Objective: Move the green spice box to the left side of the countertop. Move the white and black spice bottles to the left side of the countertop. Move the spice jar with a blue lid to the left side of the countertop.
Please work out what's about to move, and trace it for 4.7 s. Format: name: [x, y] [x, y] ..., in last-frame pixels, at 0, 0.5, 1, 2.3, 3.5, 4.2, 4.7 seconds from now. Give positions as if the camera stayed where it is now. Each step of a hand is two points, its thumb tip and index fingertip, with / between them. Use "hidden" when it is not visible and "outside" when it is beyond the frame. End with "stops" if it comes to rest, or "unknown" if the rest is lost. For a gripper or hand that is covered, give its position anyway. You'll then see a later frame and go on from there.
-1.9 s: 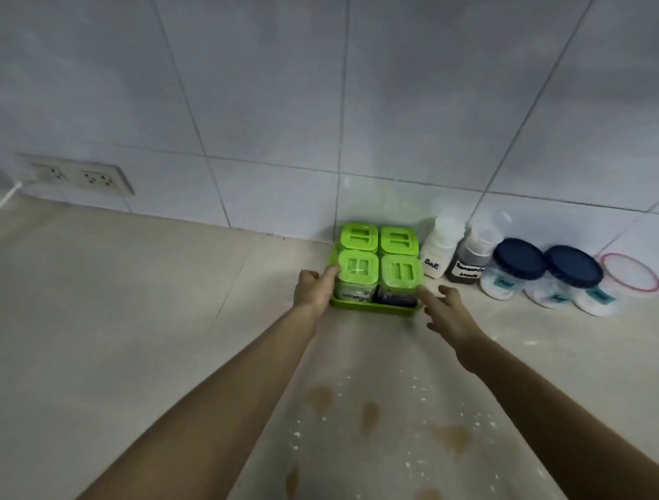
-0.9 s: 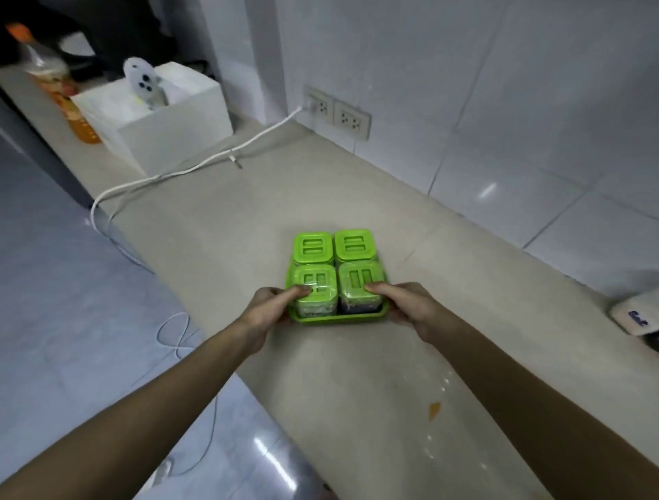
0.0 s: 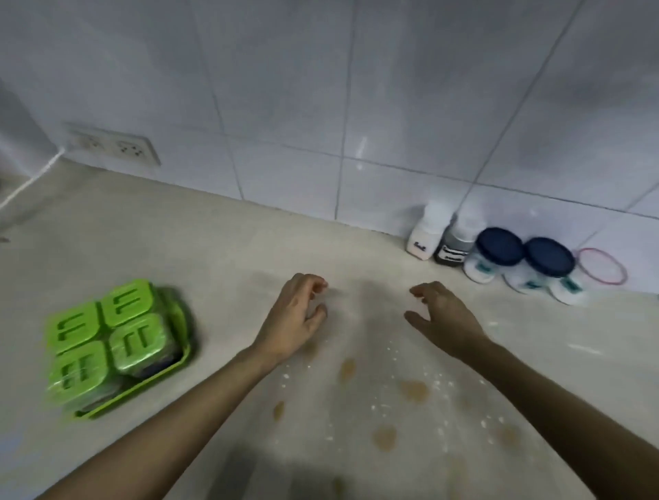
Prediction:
white salt bottle: [427, 233] [440, 235] [412, 248] [200, 277] [189, 268] stops
black spice bottle with clear cap: [458, 241] [455, 242] [444, 241] [234, 266] [224, 258] stops
spice jar with blue lid: [493, 255] [493, 255] [493, 255] [493, 255] [504, 256] [332, 274] [218, 304]
spice jar with blue lid: [540, 265] [540, 265] [540, 265] hidden [537, 263] [399, 272] [269, 281]
left hand: [332, 300]/[335, 281] [437, 239]/[450, 209] [413, 238]/[419, 214] [201, 262]/[192, 234] [519, 270]/[512, 232] [338, 298]/[326, 254] [226, 325]/[204, 287]
right hand: [417, 308]/[422, 287] [477, 246]/[475, 211] [443, 239]/[439, 212] [218, 264]/[213, 224] [540, 276]/[561, 244] [393, 293]/[401, 244] [256, 299]/[262, 252]

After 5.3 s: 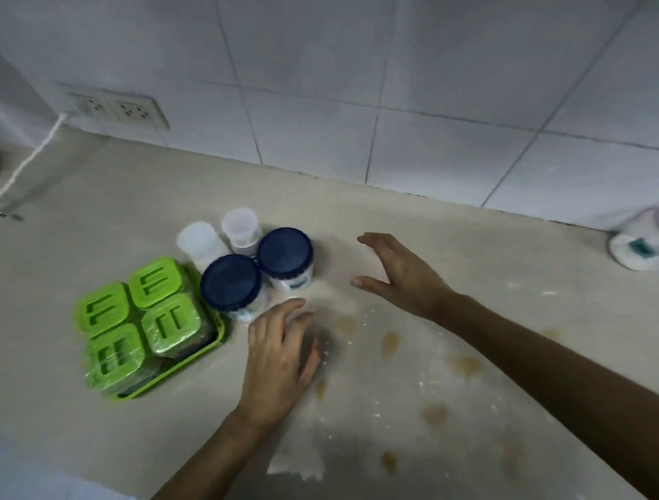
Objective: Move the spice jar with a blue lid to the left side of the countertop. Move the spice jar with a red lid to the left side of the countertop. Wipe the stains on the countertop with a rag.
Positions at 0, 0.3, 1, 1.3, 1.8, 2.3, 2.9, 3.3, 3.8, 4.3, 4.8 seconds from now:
clear spice jar with red-rimmed lid: [638, 240] [638, 240] [630, 237] [607, 251] [378, 285] [257, 348] [241, 343] stops
dark blue rag: outside outside outside outside outside outside outside outside outside outside [570, 490]
left hand: [314, 339]/[311, 315] [462, 339]/[447, 310] [581, 311]/[546, 260] [553, 297]/[535, 273] [336, 364]/[332, 361] [220, 439]/[223, 432] [341, 478]/[341, 466] outside outside outside outside/[364, 480]
right hand: [354, 276]/[361, 234] [527, 294]/[539, 266] [640, 246]/outside [608, 266]/outside [376, 327]/[399, 255] [235, 399]/[248, 329] outside/[441, 443] outside outside outside outside/[507, 497]

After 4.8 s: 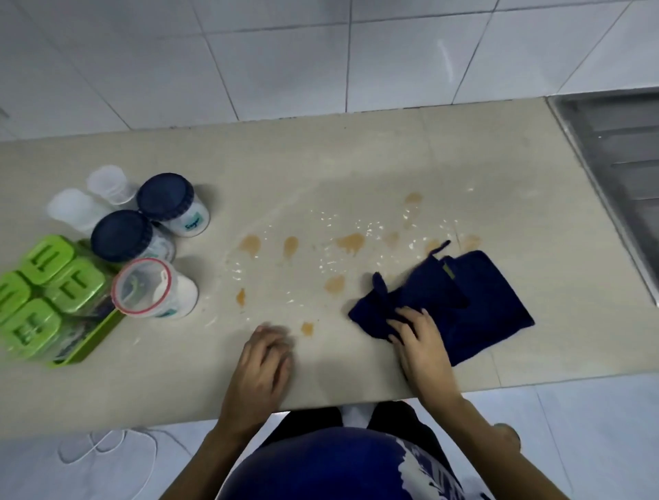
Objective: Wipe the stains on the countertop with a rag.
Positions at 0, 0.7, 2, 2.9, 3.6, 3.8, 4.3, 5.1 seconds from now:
dark blue rag: [448, 304] [357, 306] [340, 245] [299, 264] [325, 249] [281, 270] [405, 238] [353, 216]
left hand: [284, 356]/[287, 346] [228, 370]/[226, 353] [198, 346]/[191, 334] [200, 347]/[192, 330] [204, 348]/[192, 332] [203, 347]/[193, 332] [266, 295]/[254, 276] [269, 292]/[244, 266]
right hand: [394, 328]/[395, 319] [312, 343]/[294, 305] [296, 258]/[300, 232] [255, 294]/[251, 264] [279, 266]/[283, 237] [255, 295]/[244, 266] [362, 260]/[365, 229] [328, 238]/[322, 207]

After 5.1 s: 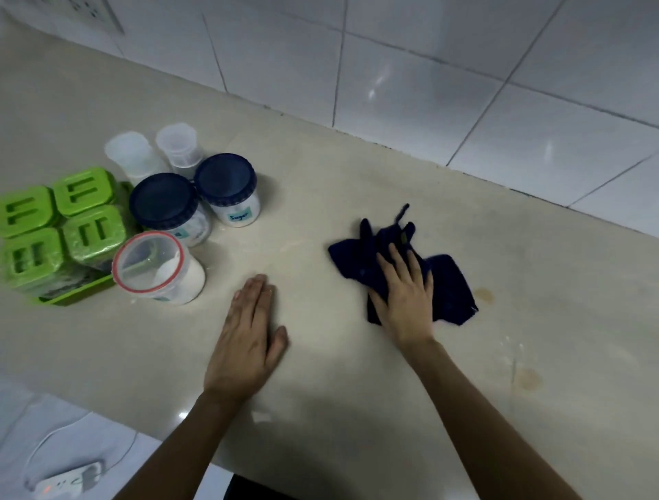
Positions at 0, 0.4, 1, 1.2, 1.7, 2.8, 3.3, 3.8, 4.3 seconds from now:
dark blue rag: [404, 276] [433, 345] [478, 333] [469, 312] [471, 314] [482, 389] [443, 356] [333, 257] [423, 292]
left hand: [282, 327]/[270, 286] [335, 358]/[333, 318] [369, 375]/[365, 337] [369, 375]/[364, 337] [370, 372]/[365, 334] [325, 407]/[320, 375] [283, 369]/[271, 341] [265, 358]/[250, 331] [269, 365]/[265, 339]
right hand: [370, 294]/[378, 258] [438, 380]/[440, 339] [446, 337]/[462, 305] [469, 317]/[486, 283] [443, 323]/[460, 290] [483, 432]/[488, 385] [403, 389]/[414, 344] [295, 267]/[303, 239] [391, 298]/[404, 268]

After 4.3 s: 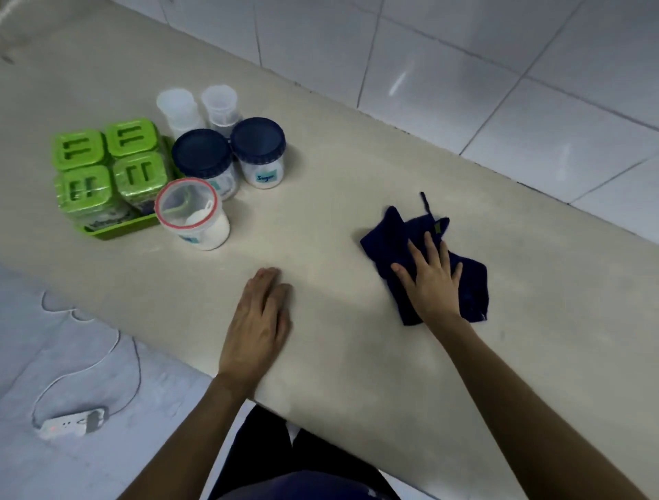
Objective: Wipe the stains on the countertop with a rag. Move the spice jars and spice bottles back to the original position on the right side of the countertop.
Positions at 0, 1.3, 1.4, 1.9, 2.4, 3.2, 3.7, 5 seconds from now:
clear spice jar with red-rimmed lid: [193, 212] [193, 212] [193, 212] [193, 212] [194, 211] [532, 263] [612, 229] hidden
dark blue rag: [425, 268] [582, 486] [563, 452] stops
left hand: [282, 310]/[280, 287] [369, 366]/[370, 341] [336, 353]/[336, 330] [194, 301]/[191, 289] [185, 284]/[182, 273] [436, 298]/[440, 280] [467, 302]/[464, 274] [224, 155]/[201, 128]
right hand: [396, 265]/[411, 241] [505, 424]/[534, 407] [443, 393]/[459, 366] [236, 287]/[249, 243] [167, 238]/[199, 183] [508, 265]/[568, 249] [596, 227]/[656, 216] [273, 170]/[295, 127]

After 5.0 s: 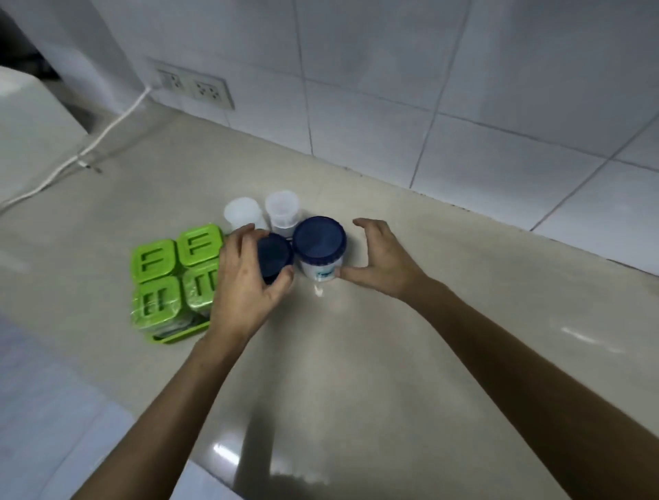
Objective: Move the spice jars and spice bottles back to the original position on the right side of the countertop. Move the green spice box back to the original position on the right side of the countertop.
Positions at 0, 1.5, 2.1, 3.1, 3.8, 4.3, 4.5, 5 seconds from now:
white salt bottle: [244, 214] hidden hidden [245, 230] [502, 247] [578, 229] [590, 228] [559, 225]
black spice bottle with clear cap: [283, 211] hidden hidden [271, 223] [598, 237] [627, 236] [640, 238] [604, 240]
spice jar with blue lid: [271, 258] [637, 272] [657, 263] stops
spice jar with blue lid: [320, 247] outside outside hidden outside stops
left hand: [289, 267]/[265, 239] outside/[640, 240] [613, 286]/[605, 262] [253, 229]/[252, 197] [493, 243]/[506, 213] [569, 219]/[586, 194] [573, 217]/[590, 190] [312, 328]/[320, 316]
right hand: [335, 273]/[354, 224] outside outside [277, 221]/[277, 189] [581, 238]/[605, 209] [608, 237]/[629, 204] [633, 245]/[651, 215] [380, 329]/[382, 314]

